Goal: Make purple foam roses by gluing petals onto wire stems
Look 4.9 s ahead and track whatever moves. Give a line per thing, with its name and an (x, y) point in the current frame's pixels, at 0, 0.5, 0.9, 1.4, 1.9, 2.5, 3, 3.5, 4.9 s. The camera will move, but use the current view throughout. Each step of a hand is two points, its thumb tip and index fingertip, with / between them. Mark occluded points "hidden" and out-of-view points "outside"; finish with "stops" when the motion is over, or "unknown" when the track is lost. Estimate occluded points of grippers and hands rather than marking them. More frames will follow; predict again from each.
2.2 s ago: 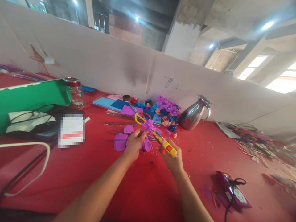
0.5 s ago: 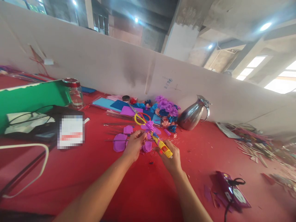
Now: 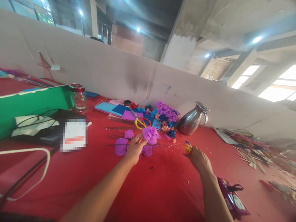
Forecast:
yellow hot glue gun: (188, 148) (190, 157) stops
purple foam rose on wire stem: (150, 134) (153, 134) (155, 133) (158, 138) (157, 140) (153, 137) (153, 135) (158, 138) (148, 133)
left hand: (151, 139)/(151, 137) (152, 140)/(149, 139) (152, 140)/(152, 138) (150, 138)/(148, 135) (147, 134)/(147, 132) (154, 143)/(154, 139) (154, 142)/(152, 141) (158, 146)/(155, 146) (151, 138)/(148, 136)
right hand: (185, 154)/(190, 153) (148, 145)/(146, 144) (151, 145)/(150, 146) (154, 146)/(152, 148) (156, 149)/(153, 149) (154, 148)/(151, 147) (160, 144)/(160, 142) (159, 143)/(162, 139) (172, 139)/(168, 140)

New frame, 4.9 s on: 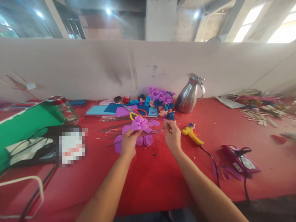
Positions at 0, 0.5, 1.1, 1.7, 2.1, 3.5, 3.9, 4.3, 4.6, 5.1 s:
purple foam rose on wire stem: (140, 125) (138, 127) (139, 125) (131, 121) (135, 122) (146, 128) (146, 129) (145, 129) (145, 129) (141, 126)
small purple foam petal: hidden hidden hidden (146, 129) (148, 123) hidden hidden hidden hidden (148, 130)
left hand: (144, 129)/(142, 128) (139, 130)/(140, 127) (140, 129)/(139, 126) (134, 126)/(133, 124) (139, 128)/(138, 128) (146, 132)/(147, 129) (144, 134)/(146, 132) (143, 135)/(146, 131) (144, 134)/(145, 131) (141, 131)/(140, 130)
right hand: (166, 123)/(163, 125) (158, 131)/(155, 131) (154, 132)/(152, 134) (149, 130)/(148, 128) (148, 127)/(150, 126) (151, 131)/(152, 130) (153, 133)/(153, 134) (153, 134)/(152, 135) (153, 134)/(150, 131) (150, 130)/(150, 131)

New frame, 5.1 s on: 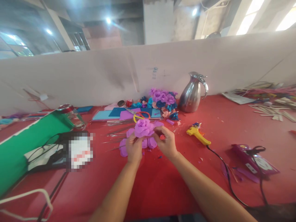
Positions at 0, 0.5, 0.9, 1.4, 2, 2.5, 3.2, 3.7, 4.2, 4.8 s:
purple foam rose on wire stem: (144, 128) (142, 126) (138, 123) (142, 126) (141, 125) (142, 125) (148, 127) (150, 129) (150, 134) (150, 135)
left hand: (145, 134)/(144, 132) (144, 132)/(143, 129) (144, 130)/(141, 129) (146, 130)/(144, 128) (144, 130)/(143, 127) (147, 131)/(145, 132) (150, 133)/(149, 131) (152, 135)/(151, 132) (151, 137)/(150, 135) (148, 138)/(148, 141)
right hand: (153, 133)/(153, 133) (154, 130)/(154, 133) (154, 131)/(154, 132) (150, 132)/(151, 134) (157, 129)/(155, 129) (157, 137)/(149, 133) (153, 134)/(151, 134) (155, 134)/(155, 134) (160, 134)/(156, 133) (161, 134)/(158, 136)

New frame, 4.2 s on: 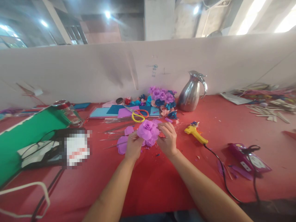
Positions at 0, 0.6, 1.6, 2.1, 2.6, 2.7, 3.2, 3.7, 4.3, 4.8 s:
purple foam rose on wire stem: (148, 132) (148, 133) (126, 118) (110, 119) (111, 118) (113, 118) (114, 118) (130, 120) (132, 127) (127, 127)
small purple foam petal: hidden hidden (159, 125) (148, 130) (150, 142) (148, 143) (150, 140) (149, 139) hidden hidden
purple foam petal: hidden hidden hidden hidden hidden hidden hidden hidden (142, 137) (140, 130)
left hand: (149, 135)/(148, 133) (146, 136)/(146, 139) (133, 125)/(130, 124) (119, 123)/(116, 123) (119, 123)/(117, 122) (121, 123)/(119, 123) (122, 124)/(120, 123) (134, 127)/(133, 127) (143, 131)/(140, 128) (139, 129)/(135, 127)
right hand: (158, 133)/(154, 131) (160, 133)/(156, 134) (162, 128)/(162, 131) (149, 139)/(146, 138) (147, 142)/(143, 140) (146, 144)/(142, 142) (147, 139)/(145, 138) (146, 138)/(143, 138) (147, 132)/(147, 133) (154, 129)/(152, 127)

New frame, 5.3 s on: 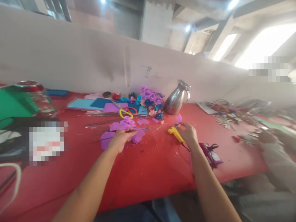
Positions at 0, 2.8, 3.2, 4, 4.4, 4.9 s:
yellow hot glue gun: (176, 132) (166, 149) (166, 149) (179, 136) (184, 131) (184, 131)
purple foam rose on wire stem: (127, 124) (144, 135) (144, 135) (135, 128) (131, 127) (121, 126)
purple foam petal: (139, 134) (146, 147) (145, 146) (145, 136) (140, 135) (135, 128)
left hand: (140, 132)/(136, 132) (144, 148)/(143, 144) (144, 147)/(145, 143) (145, 137)/(143, 130) (140, 134)/(137, 129) (137, 132)/(132, 130)
right hand: (178, 126)/(179, 124) (166, 151)/(168, 161) (167, 151)/(169, 161) unknown

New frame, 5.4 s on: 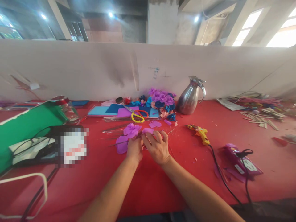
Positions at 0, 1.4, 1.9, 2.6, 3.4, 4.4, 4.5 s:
purple foam rose on wire stem: (132, 131) (137, 126) (141, 122) (151, 126) (153, 127) (155, 129) (156, 129)
purple foam petal: (148, 131) (159, 125) (157, 139) (154, 135) (157, 135) stops
left hand: (149, 135)/(145, 133) (144, 128)/(142, 131) (146, 129)/(145, 132) (154, 135)/(153, 136) (155, 134)/(155, 138) stops
right hand: (146, 140)/(141, 136) (166, 128)/(163, 127) (162, 137)/(162, 137) (158, 134)/(157, 135) (159, 133)/(157, 136) (161, 133)/(164, 134) (162, 133)/(168, 130)

